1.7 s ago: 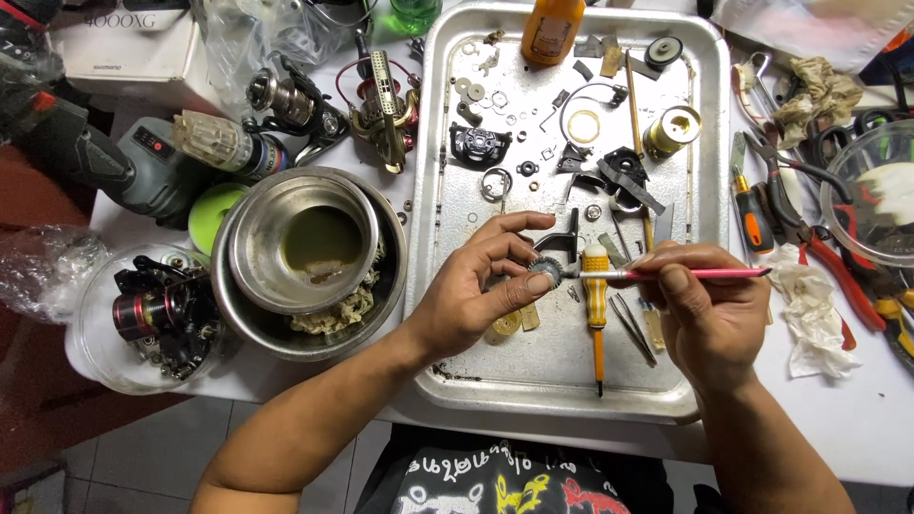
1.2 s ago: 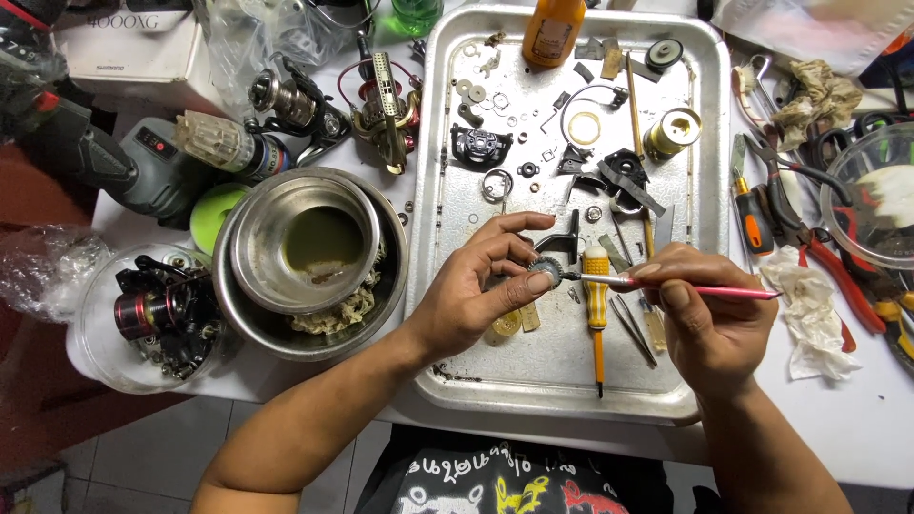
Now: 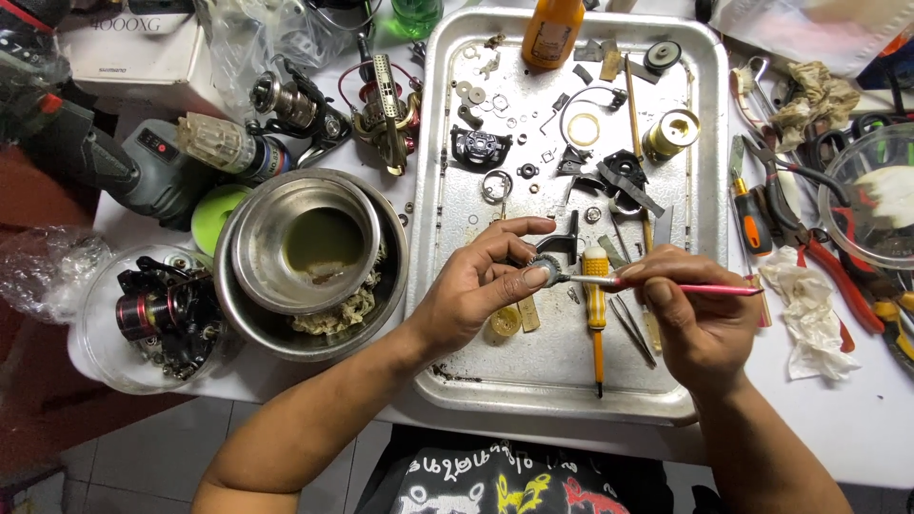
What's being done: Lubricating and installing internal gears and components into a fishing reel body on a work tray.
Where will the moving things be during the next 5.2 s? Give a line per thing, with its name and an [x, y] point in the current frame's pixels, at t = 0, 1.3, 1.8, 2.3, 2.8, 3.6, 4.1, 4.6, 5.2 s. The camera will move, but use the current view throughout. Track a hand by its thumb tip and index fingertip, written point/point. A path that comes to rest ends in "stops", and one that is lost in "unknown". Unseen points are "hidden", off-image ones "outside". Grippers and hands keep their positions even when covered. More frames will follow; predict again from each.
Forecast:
small metal gear with shaft: [546, 270] [555, 285] [557, 288] [557, 298] [562, 313] [564, 319] [567, 311] [570, 307] [568, 293]
pink-handled brush: [660, 286] [665, 267] [679, 265] [682, 268] [656, 278] [669, 292] [684, 314] [685, 326] [687, 332]
left hand: [541, 275]/[533, 282] [555, 307]/[548, 286] [557, 310]/[551, 288] [565, 320]/[545, 298] [565, 344]/[556, 311] [567, 350]/[561, 312] [565, 340]/[565, 302] [567, 338]/[572, 299] [563, 324]/[576, 287]
right hand: [655, 281]/[637, 280] [668, 257]/[648, 268] [688, 255]/[668, 266] [688, 258]/[668, 269] [655, 273]/[630, 275] [666, 289]/[648, 292] [680, 313]/[652, 314] [686, 327]/[648, 321] [685, 331]/[647, 328]

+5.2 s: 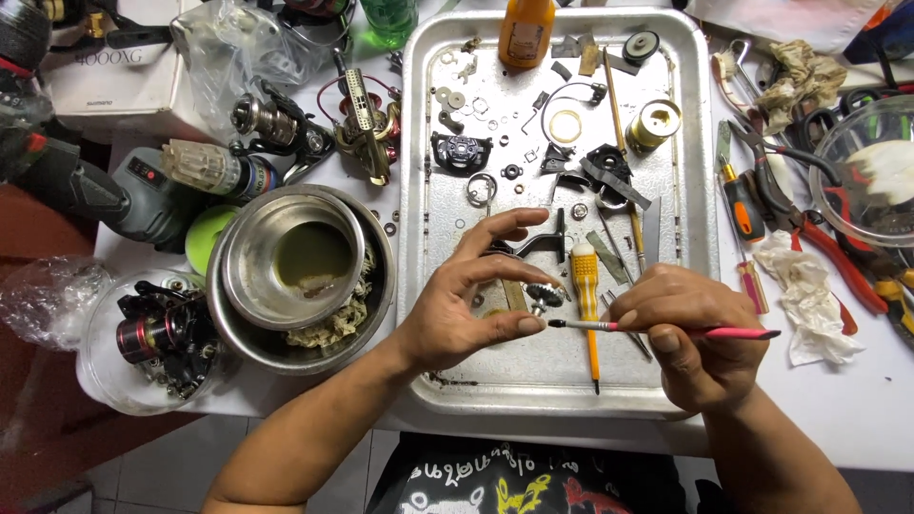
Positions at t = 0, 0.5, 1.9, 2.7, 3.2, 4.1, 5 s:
small metal gear with shaft: [544, 296] [542, 292] [538, 295] [512, 257] [507, 255] [541, 299] [542, 297]
pink-handled brush: [664, 328] [667, 326] [670, 274] [583, 322] [537, 336] [662, 306] [674, 314]
left hand: [540, 327]/[553, 289] [530, 317]/[550, 284] [530, 315]/[540, 299] [511, 280]/[522, 253] [504, 274]/[513, 248] [544, 327]/[543, 288] [544, 326]/[543, 285]
right hand: [660, 327]/[626, 326] [663, 334]/[632, 317] [677, 263]/[653, 269] [564, 323]/[554, 320] [522, 335]/[513, 328] [668, 309]/[645, 296] [673, 313]/[648, 306]

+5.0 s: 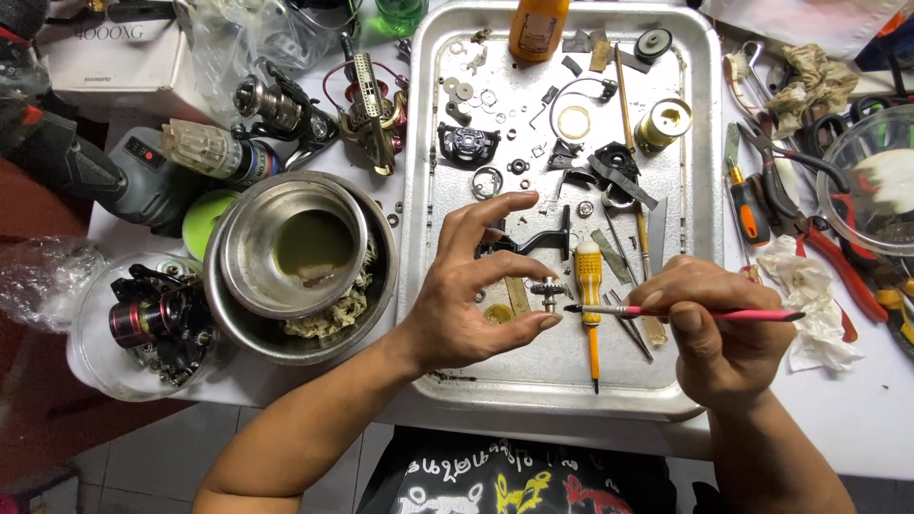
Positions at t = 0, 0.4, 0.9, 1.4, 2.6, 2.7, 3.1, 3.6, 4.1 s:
small metal gear with shaft: [548, 291] [554, 294] [550, 289] [549, 287] [529, 274] [527, 266] [525, 270] [529, 269] [541, 280]
pink-handled brush: [683, 313] [676, 319] [665, 322] [665, 330] [670, 341] [642, 339] [550, 332] [616, 319] [672, 326]
left hand: [550, 321]/[550, 279] [553, 323]/[558, 286] [548, 317]/[553, 286] [547, 310]/[552, 283] [520, 301]/[541, 276] [512, 291]/[538, 263] [522, 297]/[529, 267] [527, 296]/[536, 263] [540, 306]/[547, 273]
right hand: [682, 312]/[656, 303] [676, 323]/[643, 308] [670, 334]/[639, 313] [663, 340]/[638, 315] [664, 343]/[634, 331] [636, 340]/[606, 334] [523, 339]/[519, 325] [600, 318]/[575, 316] [678, 337]/[652, 316]

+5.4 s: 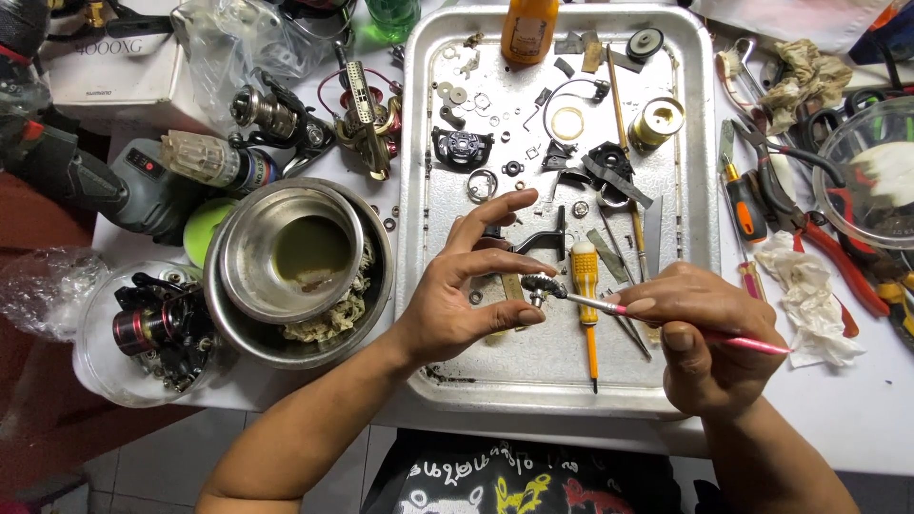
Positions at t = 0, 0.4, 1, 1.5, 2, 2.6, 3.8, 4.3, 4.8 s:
small metal gear with shaft: [541, 287] [542, 288] [542, 288] [540, 287] [543, 289] [538, 281] [542, 280] [542, 284] [530, 263]
pink-handled brush: [670, 323] [673, 324] [660, 330] [652, 337] [663, 336] [660, 332] [651, 336] [657, 317] [660, 327]
left hand: [539, 317]/[548, 272] [537, 319]/[549, 275] [536, 317]/[551, 279] [532, 310]/[550, 279] [537, 318]/[556, 280] [532, 308]/[536, 282] [535, 308]/[550, 274] [534, 312]/[556, 277] [516, 278]/[543, 256]
right hand: [677, 326]/[642, 311] [679, 327]/[643, 314] [664, 332]/[624, 320] [651, 338]/[618, 324] [664, 337]/[631, 323] [660, 335]/[629, 318] [639, 338]/[621, 317] [662, 322]/[627, 305] [668, 336]/[641, 316]

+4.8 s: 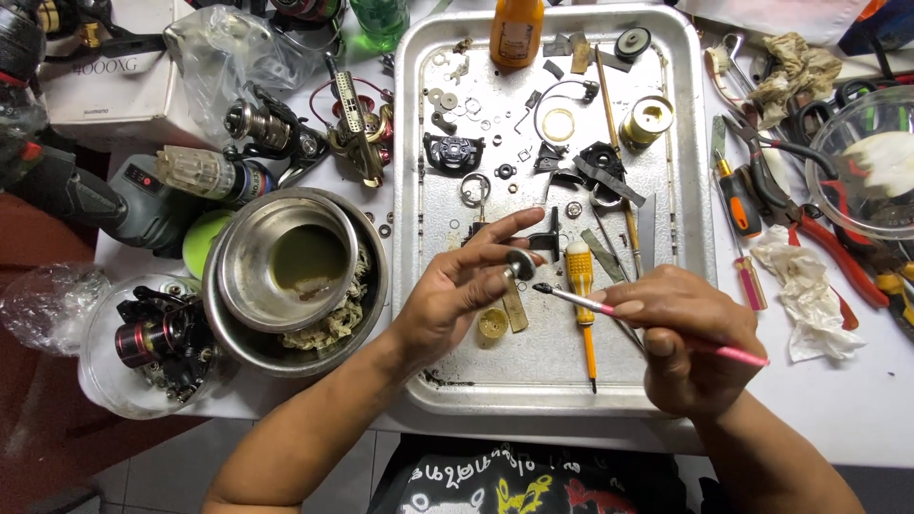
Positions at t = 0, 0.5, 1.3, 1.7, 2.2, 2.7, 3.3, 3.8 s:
pink-handled brush: [650, 326] [619, 344] [613, 349] [626, 344] [623, 353] [614, 353] [588, 347] [586, 348]
right hand: [657, 335]/[631, 316] [608, 351]/[589, 321] [605, 353]/[583, 326] [622, 359]/[598, 321] [614, 358]/[595, 327] [602, 360]/[583, 326] [572, 352]/[550, 324] [564, 356]/[554, 321]

